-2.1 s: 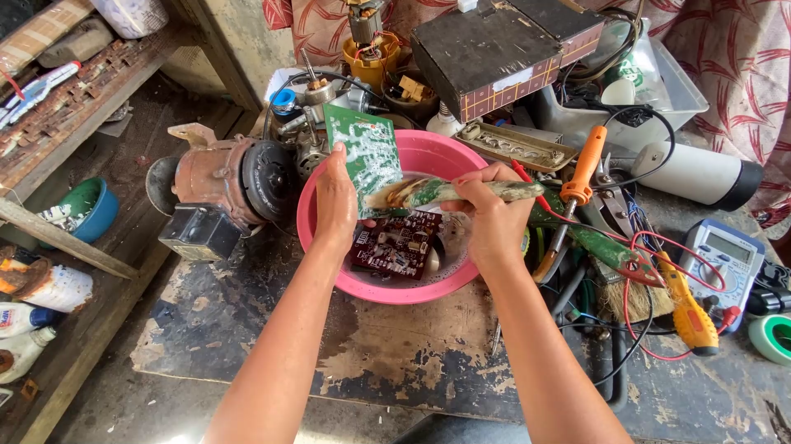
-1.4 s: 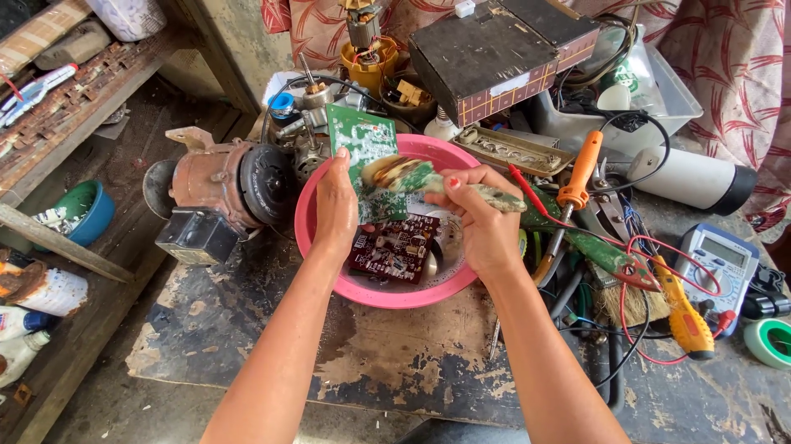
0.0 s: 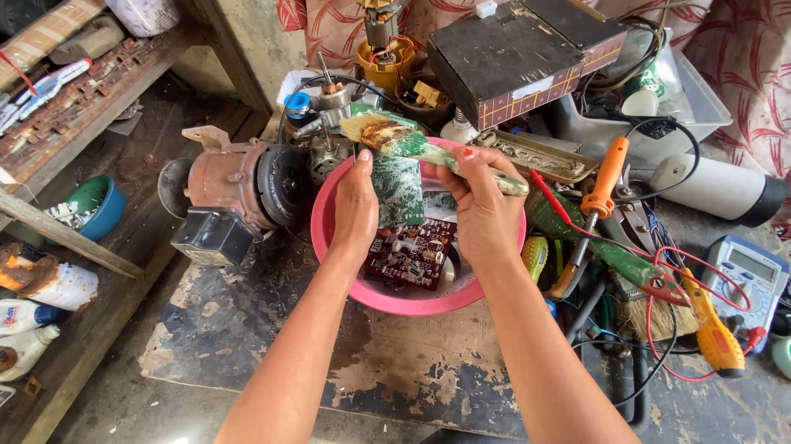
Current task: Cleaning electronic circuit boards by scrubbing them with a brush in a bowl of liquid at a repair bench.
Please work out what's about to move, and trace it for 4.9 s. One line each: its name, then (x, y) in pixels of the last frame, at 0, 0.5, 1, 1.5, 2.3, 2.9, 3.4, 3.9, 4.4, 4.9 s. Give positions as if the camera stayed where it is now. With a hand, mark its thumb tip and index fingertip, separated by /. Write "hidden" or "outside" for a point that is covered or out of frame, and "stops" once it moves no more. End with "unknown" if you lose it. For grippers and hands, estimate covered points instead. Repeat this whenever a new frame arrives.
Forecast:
green-handled paintbrush: (428, 152) (456, 185) (467, 194) (472, 195) (468, 208) (471, 207) (475, 202) (477, 202) (472, 206) (468, 204)
left hand: (364, 154)/(374, 159) (363, 150)/(368, 154) (353, 149)/(357, 150) (351, 149)/(356, 148) (354, 152)/(356, 149) (353, 153)/(356, 152) (352, 154)/(354, 155) (353, 152)/(354, 158) (357, 154)/(360, 151) (356, 157)/(359, 150)
right hand: (457, 153)/(458, 159) (477, 180)/(478, 189) (490, 187)/(490, 193) (491, 188)/(488, 190) (488, 199)/(489, 201) (491, 198)/(493, 202) (465, 195)/(465, 194) (464, 195)/(471, 194) (469, 195)/(469, 191) (479, 191)/(465, 185)

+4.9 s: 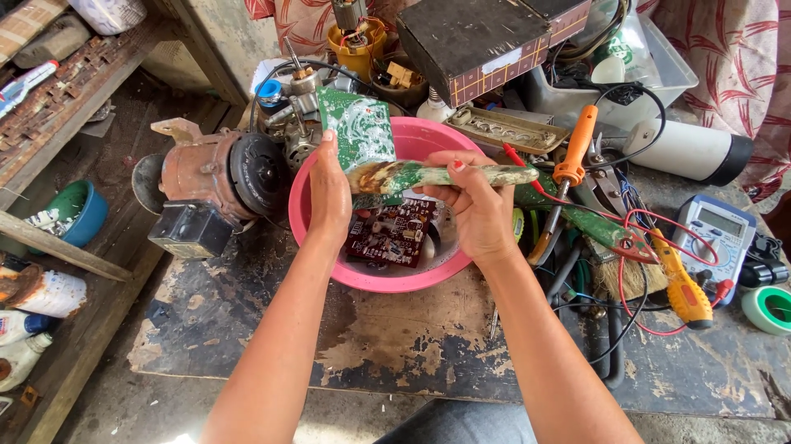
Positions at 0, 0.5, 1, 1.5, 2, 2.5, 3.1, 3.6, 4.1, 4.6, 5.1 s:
green-handled paintbrush: (439, 176) (432, 164) (431, 159) (433, 165) (475, 148) (479, 150) (470, 151) (469, 151) (469, 151) (473, 158) (465, 168)
large green and orange circuit board: (361, 144) (361, 146) (360, 147) (360, 147) (313, 116) (388, 150) (368, 153) (229, 199) (259, 292) (226, 293) (226, 293)
small green circuit board: hidden hidden hidden hidden (415, 182) (415, 182) (415, 182) (415, 182) (415, 182) (415, 182) (377, 186)
left hand: (326, 137)/(331, 132) (325, 134)/(332, 132) (326, 136)/(329, 136) (325, 136)/(330, 132) (334, 146)/(322, 130) (373, 182)/(381, 153) (368, 184)/(369, 174) (231, 240)/(224, 212) (278, 325)/(255, 284) (391, 214)/(367, 176) (401, 218)/(369, 187)
right hand: (447, 162)/(435, 158) (451, 153)/(441, 151) (443, 159)/(444, 153) (446, 163)/(445, 162) (497, 152)/(494, 154) (487, 153)/(486, 152) (477, 153)/(476, 152) (474, 150)/(473, 150) (475, 152)/(473, 155) (465, 163)/(475, 150) (479, 147)/(480, 154)

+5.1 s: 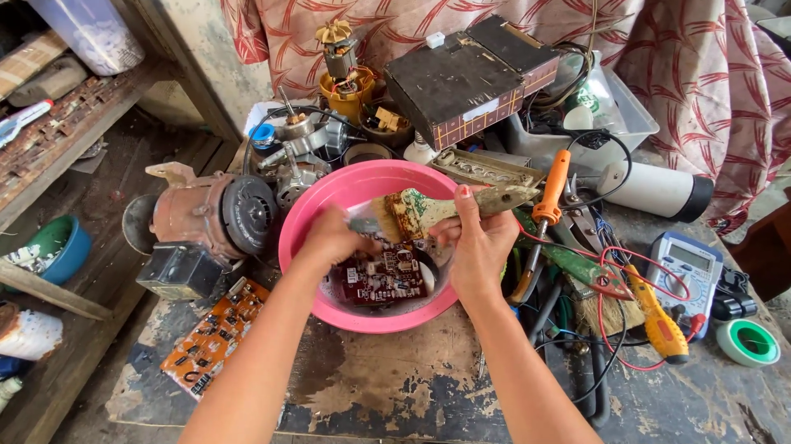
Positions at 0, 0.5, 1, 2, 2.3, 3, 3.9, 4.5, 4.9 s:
green-handled paintbrush: (447, 210) (417, 217) (453, 203) (419, 208) (442, 201) (407, 221) (409, 214) (446, 194) (448, 197)
dark maroon circuit board: (384, 273) (384, 273) (385, 218) (369, 210) (363, 221) (351, 257) (340, 221) (357, 220) (366, 217)
small green circuit board: (365, 226) (353, 204) (349, 274) stops
left hand: (388, 256)/(357, 225) (350, 219)/(336, 209) (364, 216)/(344, 186) (352, 179)/(383, 182) (342, 175)/(391, 192) (340, 168)/(379, 195) (341, 176)/(384, 201) (347, 166)/(398, 215) (353, 173)/(399, 215)
right hand: (460, 191)/(461, 196) (410, 200)/(416, 220) (446, 196)/(443, 190) (407, 205)/(409, 192) (422, 200)/(423, 186) (394, 216)/(393, 205) (396, 210)/(393, 198) (447, 189)/(443, 175) (431, 197)/(435, 183)

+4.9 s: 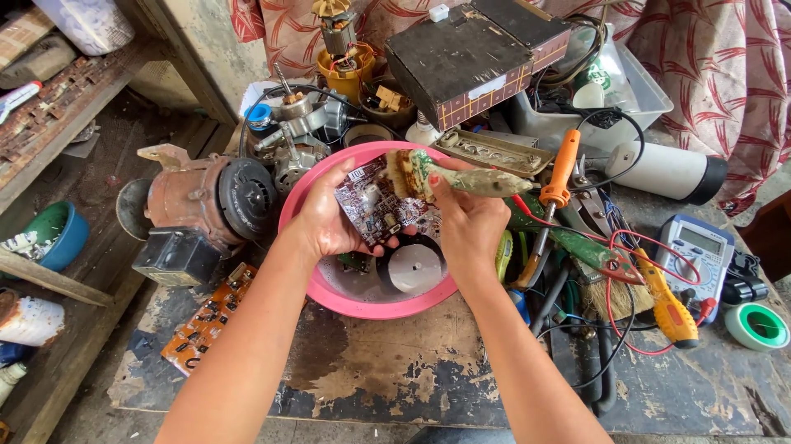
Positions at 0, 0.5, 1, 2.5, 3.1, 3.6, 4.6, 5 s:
green-handled paintbrush: (455, 179) (447, 185) (450, 186) (452, 186) (426, 202) stops
right hand: (437, 179)/(442, 165) (429, 185)/(430, 169) (432, 181)/(437, 165) (435, 181)/(438, 169) (404, 198)/(404, 182) (400, 202)/(400, 187) (400, 203)/(402, 188) (405, 205)/(406, 191)

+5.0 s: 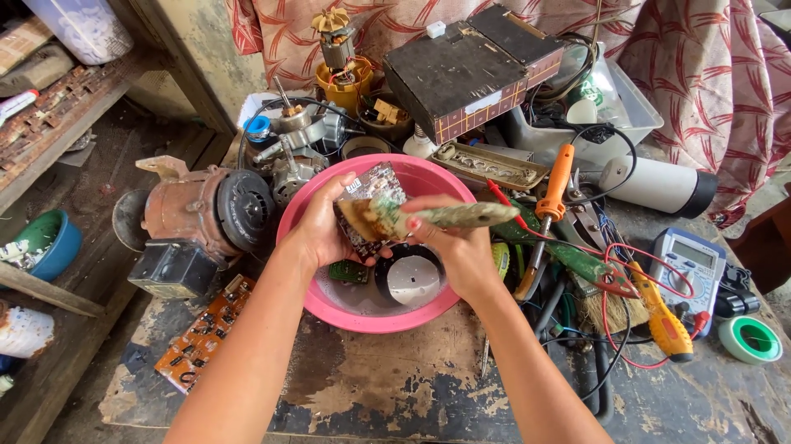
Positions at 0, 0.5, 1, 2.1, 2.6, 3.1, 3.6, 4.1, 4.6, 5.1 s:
green-handled paintbrush: (423, 218) (420, 219) (424, 218) (449, 202) (458, 200) (459, 201) (454, 200) (456, 200) (460, 199) (454, 202)
right hand: (403, 218)/(405, 204) (405, 218)/(408, 205) (406, 217)/(407, 203) (438, 197)/(437, 185) (446, 192)/(445, 181) (447, 190)/(446, 179) (442, 193)/(441, 184) (440, 193)/(439, 184) (447, 190)/(444, 180) (443, 195)/(442, 187)

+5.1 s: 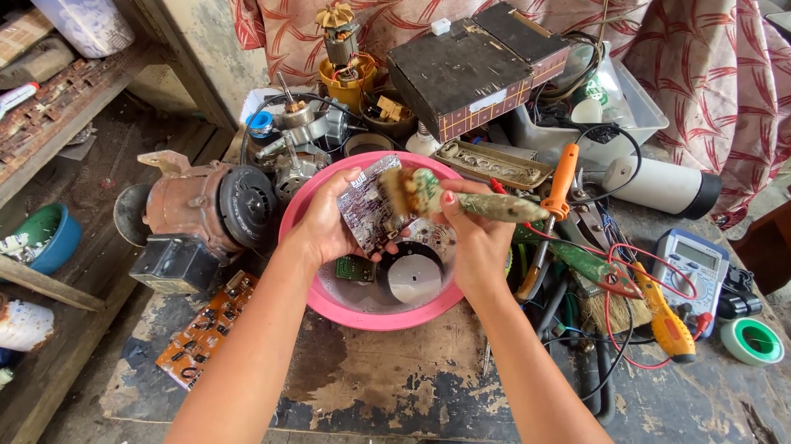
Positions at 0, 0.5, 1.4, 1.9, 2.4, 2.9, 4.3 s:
green-handled paintbrush: (457, 201) (460, 199) (451, 198) (459, 196) (471, 195) (470, 194) (438, 209)
left hand: (363, 165)/(402, 201) (360, 164)/(400, 197) (361, 170)/(397, 204) (369, 168)/(405, 213) (367, 165)/(406, 216) (370, 162)/(406, 211) (348, 157)/(378, 181)
right hand: (447, 194)/(446, 185) (443, 191)/(442, 183) (440, 191)/(439, 184) (447, 190)/(447, 181) (458, 185)/(458, 177) (458, 184)/(457, 175) (426, 206)/(426, 197)

